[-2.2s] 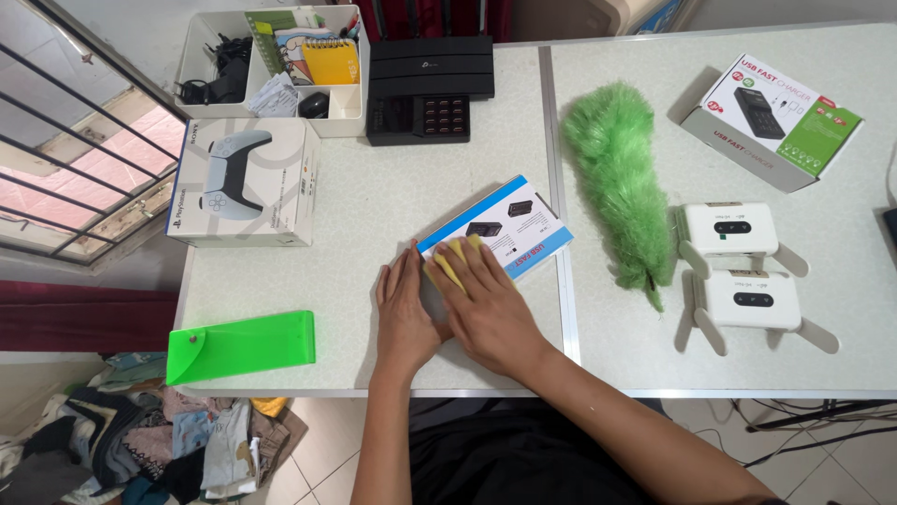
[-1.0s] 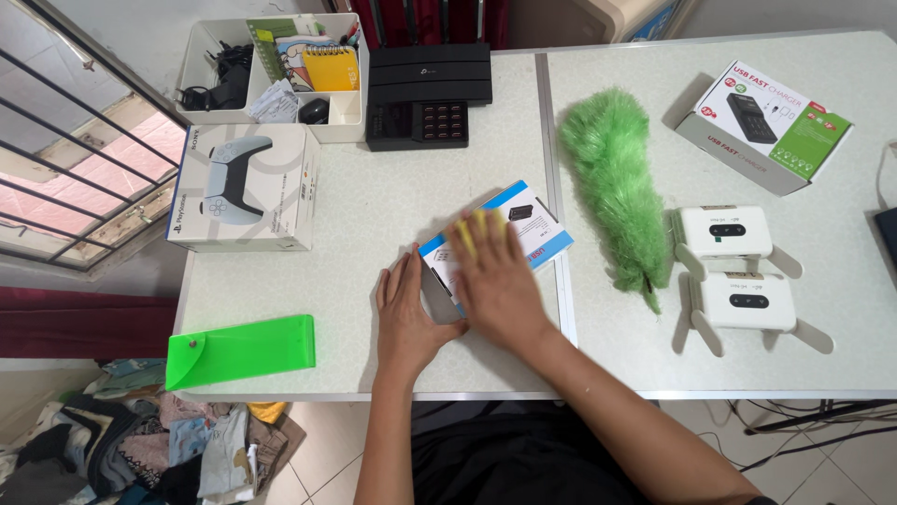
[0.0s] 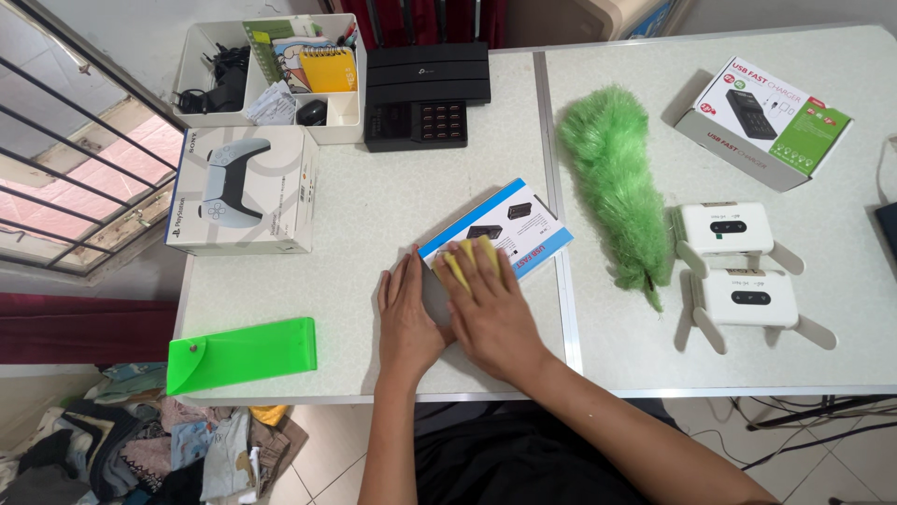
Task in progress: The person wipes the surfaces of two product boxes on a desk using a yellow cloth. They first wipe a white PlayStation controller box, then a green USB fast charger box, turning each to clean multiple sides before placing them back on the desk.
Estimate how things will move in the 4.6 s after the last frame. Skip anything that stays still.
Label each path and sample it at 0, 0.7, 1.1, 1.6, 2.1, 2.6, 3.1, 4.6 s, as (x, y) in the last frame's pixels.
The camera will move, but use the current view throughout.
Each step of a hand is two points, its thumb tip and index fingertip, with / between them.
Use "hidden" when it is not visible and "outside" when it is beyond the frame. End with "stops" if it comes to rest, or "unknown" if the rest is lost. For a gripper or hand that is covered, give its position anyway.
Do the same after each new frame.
yellow cloth: (474, 261) (469, 237) (524, 228) (472, 245) (451, 242) (535, 216) (450, 254) (455, 254)
left hand: (464, 314)/(412, 249) (476, 324)/(411, 250) (480, 327)/(411, 249) (475, 327)/(413, 249) (475, 322)/(418, 252) (478, 322)/(408, 246) (447, 294)/(415, 243) (446, 297)/(421, 245)
right hand: (453, 307)/(443, 255) (449, 274)/(443, 227) (502, 266)/(490, 222) (455, 287)/(443, 242) (433, 284)/(423, 239) (514, 251)/(506, 210) (431, 293)/(420, 250) (429, 292)/(423, 247)

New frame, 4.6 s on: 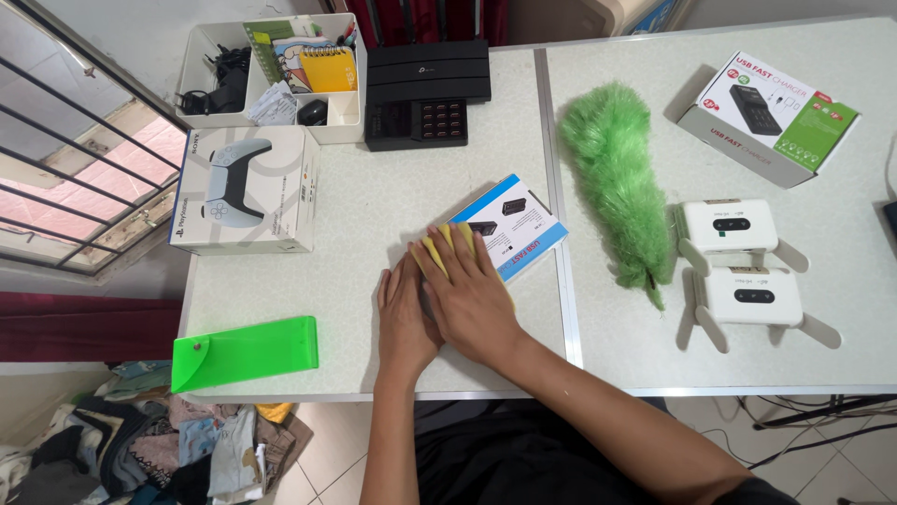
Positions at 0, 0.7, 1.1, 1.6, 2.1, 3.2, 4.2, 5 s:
USB fast charger box: (491, 241) (494, 245) (496, 245) (495, 240) (491, 243) (491, 244) (481, 221) (483, 238)
yellow cloth: (453, 250) (520, 196) (459, 258) (440, 251) (536, 190) (547, 228) (474, 193) (485, 206)
left hand: (445, 293)/(419, 241) (480, 322)/(411, 244) (454, 304)/(423, 243) (455, 300)/(421, 244) (479, 320)/(408, 243) (480, 320)/(426, 240) (464, 289)/(409, 234) (445, 287)/(415, 248)
right hand: (427, 289)/(420, 243) (494, 228)/(495, 182) (437, 299)/(430, 251) (430, 297)/(414, 251) (522, 220)/(518, 176) (532, 264)/(520, 222) (458, 252)/(440, 191) (527, 246)/(452, 205)

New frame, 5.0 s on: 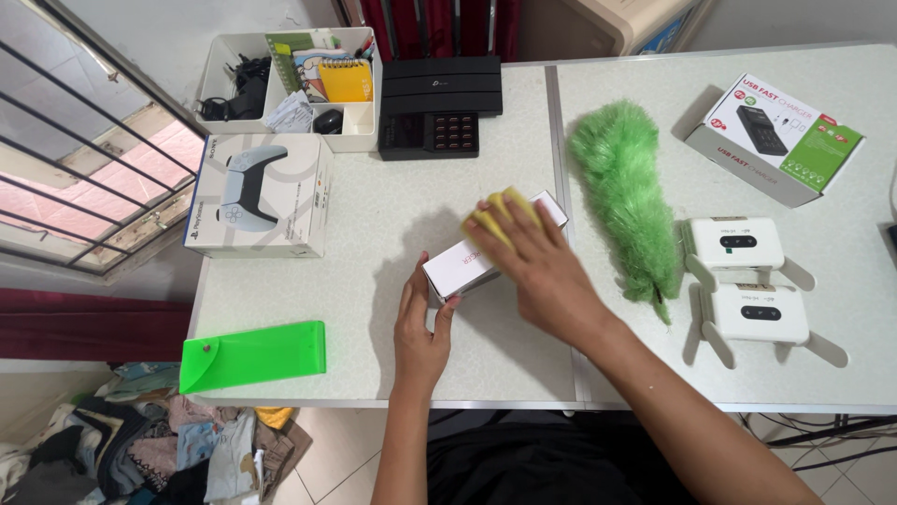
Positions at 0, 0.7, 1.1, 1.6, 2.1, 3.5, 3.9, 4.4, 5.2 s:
yellow cloth: (499, 219) (459, 252) (453, 247) (525, 207) (452, 253) (509, 217) (485, 234) (459, 247) (472, 235)
right hand: (539, 259)/(467, 217) (451, 299)/(415, 249) (458, 295)/(417, 250) (539, 250)/(496, 201) (476, 291)/(418, 254) (526, 264)/(477, 210) (512, 275)/(453, 231) (473, 289)/(425, 245) (489, 281)/(438, 234)

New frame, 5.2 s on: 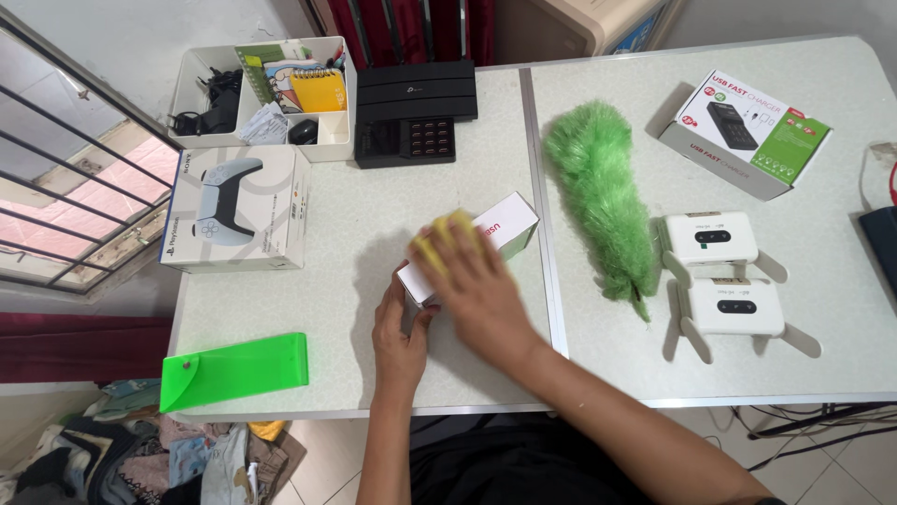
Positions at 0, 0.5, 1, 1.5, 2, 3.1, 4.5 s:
yellow cloth: (447, 241) (478, 219) (437, 254) (496, 205) (451, 238) (431, 256) (540, 220)
right hand: (466, 286)/(413, 242) (506, 256)/(446, 215) (449, 296)/(405, 253) (517, 245)/(464, 199) (463, 283)/(418, 236) (452, 301)/(392, 268) (541, 256)/(530, 184)

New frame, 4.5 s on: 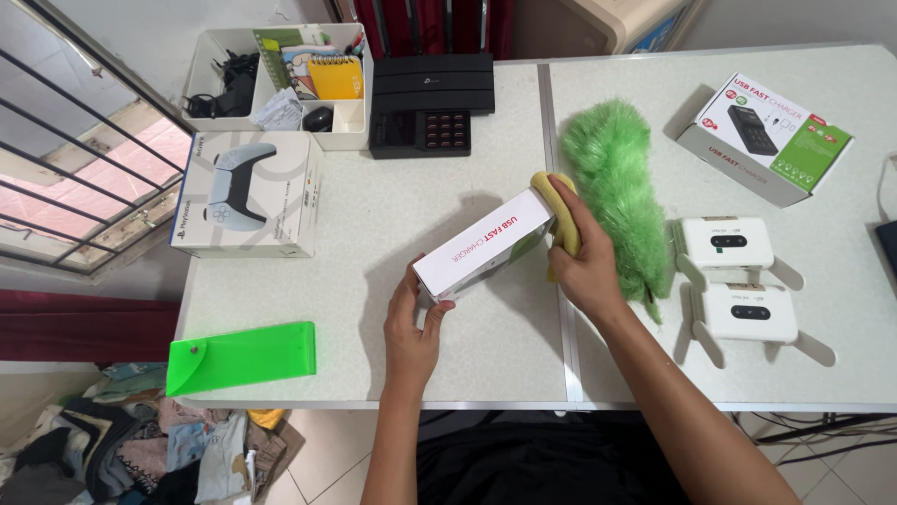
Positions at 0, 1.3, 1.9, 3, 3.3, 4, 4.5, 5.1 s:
USB fast charger box: (486, 247) (496, 248) (495, 249) (500, 250) (498, 249) (497, 251) (500, 249) (506, 251)
yellow cloth: (558, 217) (472, 266) (464, 245) (519, 213) (501, 226) (524, 206) (516, 211) (539, 215)
left hand: (451, 300)/(420, 262) (473, 303)/(452, 265) (476, 306)/(448, 266) (485, 298)/(452, 268) (483, 296)/(451, 267) (484, 298)/(451, 269) (486, 300)/(452, 268) (487, 286)/(462, 226)
right hand: (557, 254)/(550, 181) (497, 298)/(446, 276) (478, 292)/(435, 244) (543, 258)/(492, 206) (517, 267)/(467, 219) (539, 248)/(505, 196) (537, 249)/(490, 205) (553, 260)/(534, 192)

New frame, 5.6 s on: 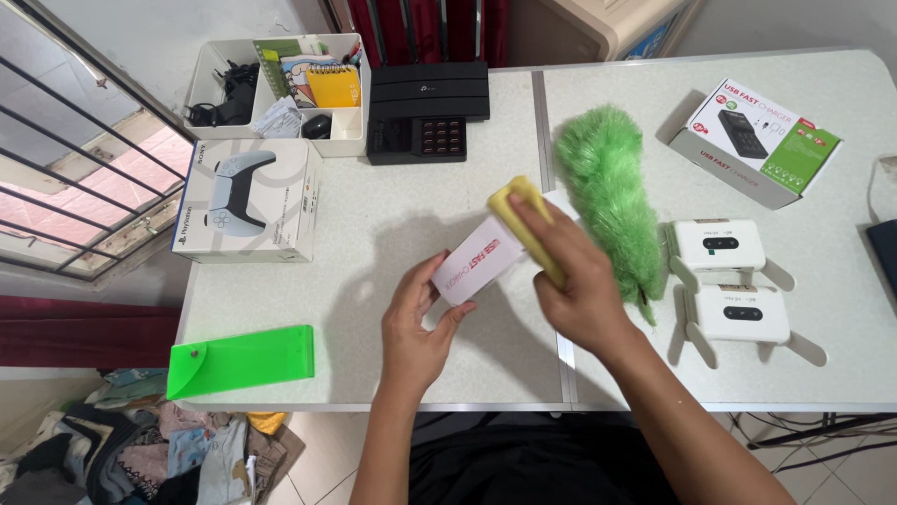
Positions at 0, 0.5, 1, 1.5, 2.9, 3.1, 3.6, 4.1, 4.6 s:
USB fast charger box: (498, 252) (505, 250) (504, 256) (495, 257) (490, 245) (494, 246) (493, 252) (495, 256) (480, 282)
yellow cloth: (526, 222) (460, 268) (547, 206) (554, 204) (456, 244) (451, 254) (512, 213) (527, 207) (590, 220)
left hand: (473, 301)/(448, 250) (471, 313)/(434, 269) (473, 302)/(450, 252) (470, 301)/(444, 266) (477, 304)/(450, 266) (481, 306)/(459, 270) (478, 305)/(445, 265) (478, 306)/(444, 264) (452, 305)/(428, 250)
right hand: (550, 270)/(515, 205) (486, 303)/(433, 266) (572, 248)/(535, 196) (573, 254)/(548, 184) (491, 284)/(431, 242) (489, 289)/(429, 252) (536, 255)/(493, 209) (551, 246)/(514, 204) (607, 261)/(588, 201)

